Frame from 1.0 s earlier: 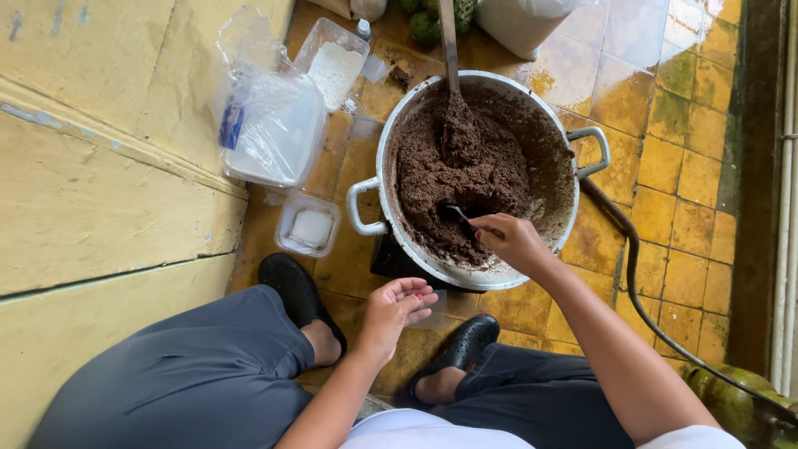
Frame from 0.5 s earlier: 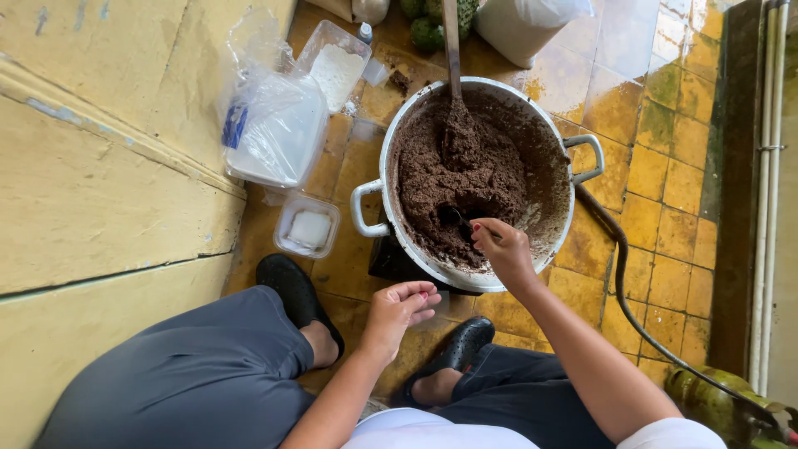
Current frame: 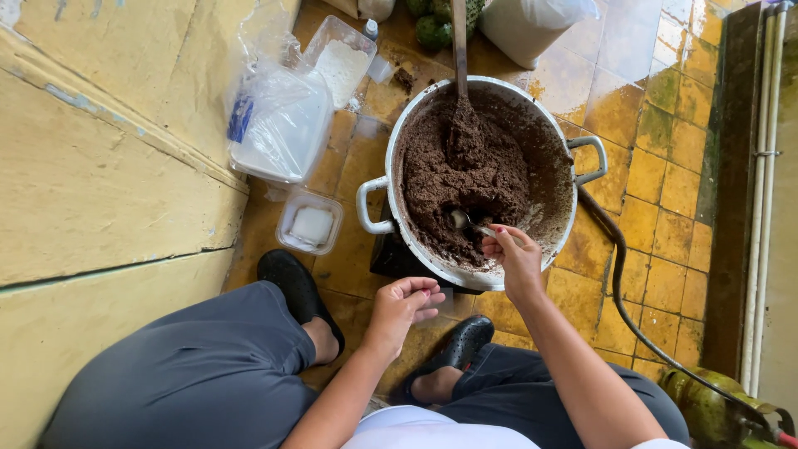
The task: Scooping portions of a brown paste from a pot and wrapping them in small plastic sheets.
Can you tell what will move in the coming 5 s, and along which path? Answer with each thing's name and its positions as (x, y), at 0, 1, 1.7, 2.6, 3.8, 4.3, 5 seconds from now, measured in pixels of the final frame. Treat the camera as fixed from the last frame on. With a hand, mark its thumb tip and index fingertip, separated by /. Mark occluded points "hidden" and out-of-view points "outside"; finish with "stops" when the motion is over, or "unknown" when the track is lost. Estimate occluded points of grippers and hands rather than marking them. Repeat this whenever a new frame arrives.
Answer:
metal spoon: (475, 227) (478, 224) (470, 225) (474, 233) (462, 231) (470, 211) (484, 246)
small clear plastic sheet: (431, 308) (433, 311) (430, 309) (412, 287) (431, 282) (429, 283) (418, 254)
left hand: (429, 294)/(438, 283) (422, 295)/(439, 289) (416, 292)/(433, 286) (393, 271)/(400, 256) (422, 280)/(427, 275) (419, 280)/(430, 266) (408, 271)/(411, 247)
right hand: (501, 230)/(492, 226) (507, 232)/(499, 226) (504, 239)/(495, 233) (505, 255)/(499, 245) (462, 266)/(463, 257) (491, 238)/(478, 220) (500, 276)/(489, 262)

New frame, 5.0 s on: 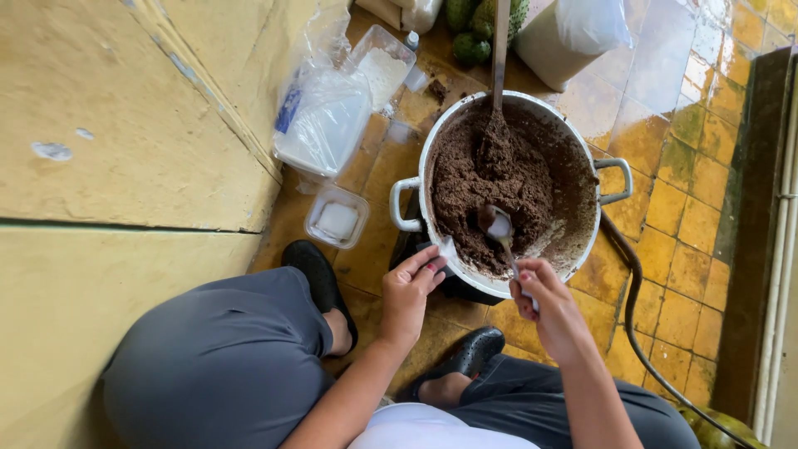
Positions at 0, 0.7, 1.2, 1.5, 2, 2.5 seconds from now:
metal spoon: (509, 252) (476, 287) (476, 293) (479, 290) (479, 302) (487, 293)
small clear plastic sheet: (444, 253) (444, 272) (442, 277) (438, 272) (432, 269) (439, 264)
small portion of brown paste: (486, 217) (449, 270) (449, 275) (442, 272) (440, 276) (446, 265)
left hand: (433, 269)/(437, 246) (445, 290)/(439, 253) (440, 291)/(437, 256) (435, 287)/(431, 252) (428, 282)/(425, 248) (428, 278)/(426, 247)
right hand: (522, 282)/(512, 268) (492, 316)/(484, 303) (488, 324)/(484, 311) (494, 320)/(489, 307) (493, 320)/(489, 310) (499, 318)/(492, 305)

